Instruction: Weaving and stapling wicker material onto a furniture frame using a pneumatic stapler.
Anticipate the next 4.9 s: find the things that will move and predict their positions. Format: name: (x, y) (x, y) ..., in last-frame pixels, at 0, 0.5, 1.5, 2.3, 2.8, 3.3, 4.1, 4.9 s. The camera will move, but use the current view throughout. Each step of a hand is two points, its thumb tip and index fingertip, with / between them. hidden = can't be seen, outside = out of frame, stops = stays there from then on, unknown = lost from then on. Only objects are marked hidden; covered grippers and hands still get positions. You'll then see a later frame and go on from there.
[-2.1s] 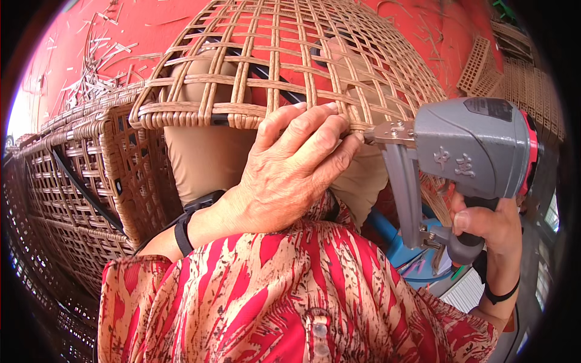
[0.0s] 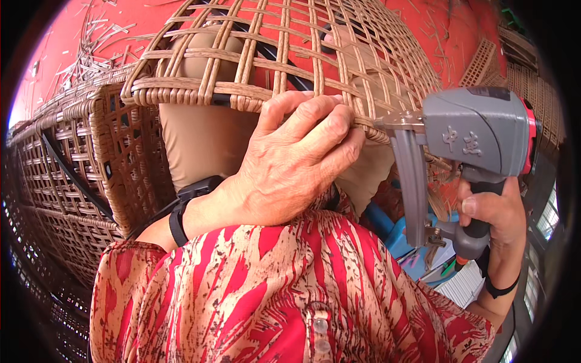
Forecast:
grey pneumatic stapler: (463, 154) (456, 150) (448, 142) (442, 135) (440, 135) (436, 125) (433, 135) (467, 202)
woven wicker furniture frame: (286, 53) (287, 52) (282, 54) (284, 54) (283, 53) (283, 54) (289, 55) (312, 47)
left hand: (329, 167)/(356, 130) (329, 165)/(353, 129) (327, 162)/(348, 128) (323, 149)/(348, 129) (326, 158)/(344, 124) (322, 146)/(348, 127) (302, 130)/(323, 128) (338, 123)/(350, 80)
right hand: (464, 204)/(458, 157) (465, 200)/(452, 151) (459, 184)/(445, 159) (452, 179)/(442, 150) (447, 181)/(439, 135) (449, 167)/(431, 137) (437, 179)/(428, 151) (469, 234)/(464, 205)

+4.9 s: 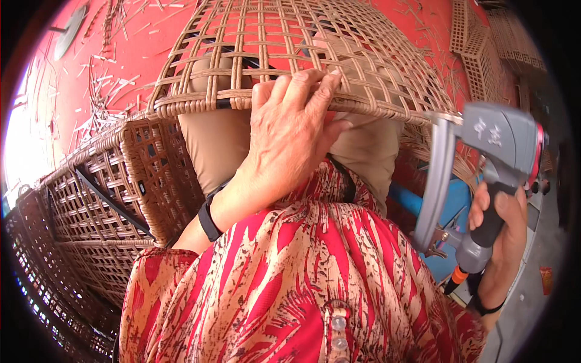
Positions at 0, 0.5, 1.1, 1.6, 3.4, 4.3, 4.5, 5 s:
grey pneumatic stapler: (486, 163) (457, 234) (448, 219) (452, 210) stops
woven wicker furniture frame: (295, 56) (342, 54) (326, 39) outside outside hidden hidden outside
left hand: (340, 120)/(338, 76) (315, 85)/(315, 69) (282, 57)/(286, 38) outside unknown
right hand: (496, 196)/(486, 169) (452, 239)/(466, 231) (456, 221)/(475, 217) (391, 3)/outside outside unknown

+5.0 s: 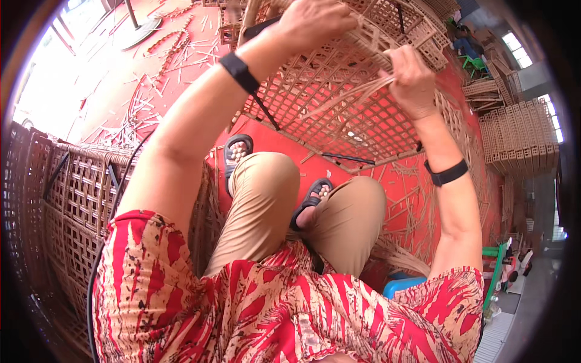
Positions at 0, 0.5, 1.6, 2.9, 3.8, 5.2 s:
woven wicker furniture frame: (354, 100) (341, 108) (326, 115) (334, 117) stops
long tan wicker strands: (354, 93) (331, 122) (320, 131) (349, 210) (403, 169) (382, 175)
left hand: (337, 30)/(347, 19) (306, 74)/(320, 62) (286, 92)/(306, 76) (336, 213)/(356, 185) (318, 183)/(314, 185) (306, 198)/(300, 192)
right hand: (379, 65)/(387, 51) (347, 106)/(350, 89) (340, 115)/(336, 102) (344, 213)/(350, 201) (500, 159)/(495, 146) (466, 138)/(456, 128)

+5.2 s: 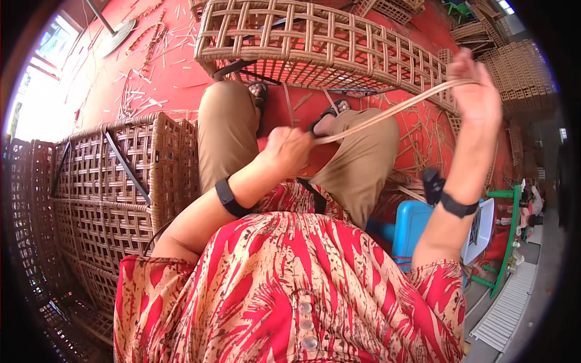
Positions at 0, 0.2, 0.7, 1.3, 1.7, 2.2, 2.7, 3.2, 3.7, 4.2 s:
woven wicker furniture frame: (327, 50) (327, 50) (327, 50) (327, 50) (327, 50) (327, 50) (327, 50) (327, 77) (323, 95) (321, 99)
long tan wicker strands: (395, 109) (407, 119) (395, 113) (386, 101) (376, 122) (335, 127) (319, 119) (325, 58) (327, 63) (325, 57)
left hand: (311, 150)/(303, 145) (336, 150)/(335, 114) (300, 170)/(291, 160) (330, 158)/(321, 157) (299, 180)/(295, 174) (335, 126)/(332, 105) (316, 103)/(313, 93) (322, 28)/(319, 22) (340, 43)/(322, 46) (337, 43)/(311, 48)
right hand: (477, 66)/(465, 54) (506, 62)/(498, 51) (504, 55)/(498, 48) (441, 48)/(424, 30) (480, 60)/(465, 34) (374, 92)/(348, 65) (324, 126)/(314, 119) (321, 88)/(314, 86) (313, 88)/(310, 82) (312, 85)/(306, 85)

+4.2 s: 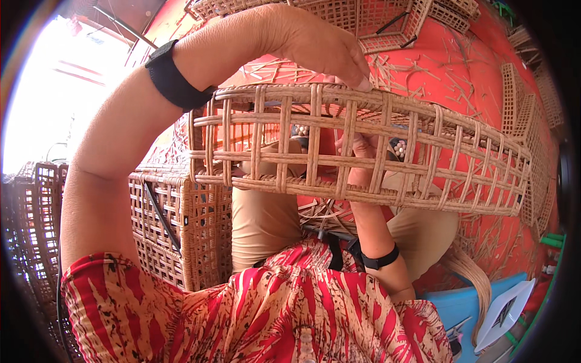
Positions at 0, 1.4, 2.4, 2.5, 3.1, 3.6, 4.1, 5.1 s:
woven wicker furniture frame: (359, 145) (358, 161) (361, 167) (361, 167) (359, 170) (351, 183) (343, 228) (334, 208)
long tan wicker strands: (361, 102) (368, 112) hidden hidden hidden (373, 151) (372, 160) (370, 179)
left hand: (367, 93)/(346, 94) (363, 102)/(360, 104) (360, 92)/(356, 89) (360, 91)/(356, 89) (356, 94)/(354, 91) (370, 142)/(353, 138) (353, 163)/(350, 156) (374, 147)/(375, 151)
right hand: (350, 130)/(346, 127) (364, 138)/(362, 127) (358, 134)/(352, 129) (358, 133)/(352, 129) (365, 136)/(359, 134) (343, 124)/(339, 122) (365, 176)/(362, 172) (358, 168)/(355, 162)

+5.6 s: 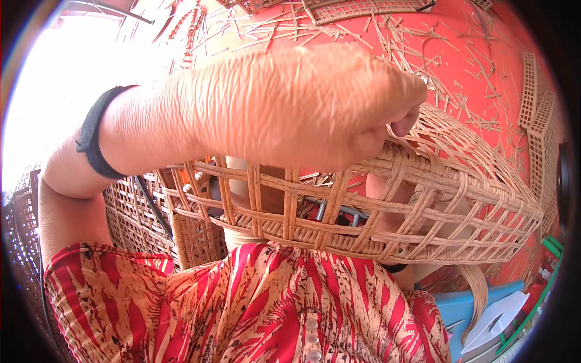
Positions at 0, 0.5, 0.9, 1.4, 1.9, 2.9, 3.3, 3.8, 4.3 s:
woven wicker furniture frame: (350, 191) (350, 188) (342, 186) (345, 183) (346, 174) (362, 162) (370, 145) (372, 145) (376, 139)
long tan wicker strands: (391, 149) (392, 143) (391, 155) (416, 163) (384, 131) (377, 95) (381, 82) (382, 85) (381, 79)
left hand: (362, 124)/(370, 119) (370, 124)/(388, 130) (383, 147)/(395, 153) (417, 167)/(430, 183) (375, 119)/(385, 127) (398, 74)/(426, 58) (386, 80)/(394, 78) (379, 84)/(387, 76) (382, 75)/(387, 58)
right hand: (371, 135)/(368, 128) (370, 131)/(367, 122) (369, 134)/(365, 125) (367, 132)/(363, 122) (366, 131)/(362, 120) (370, 126)/(367, 113) (377, 109)/(370, 93) (372, 113)/(367, 104) (367, 112)/(353, 103)

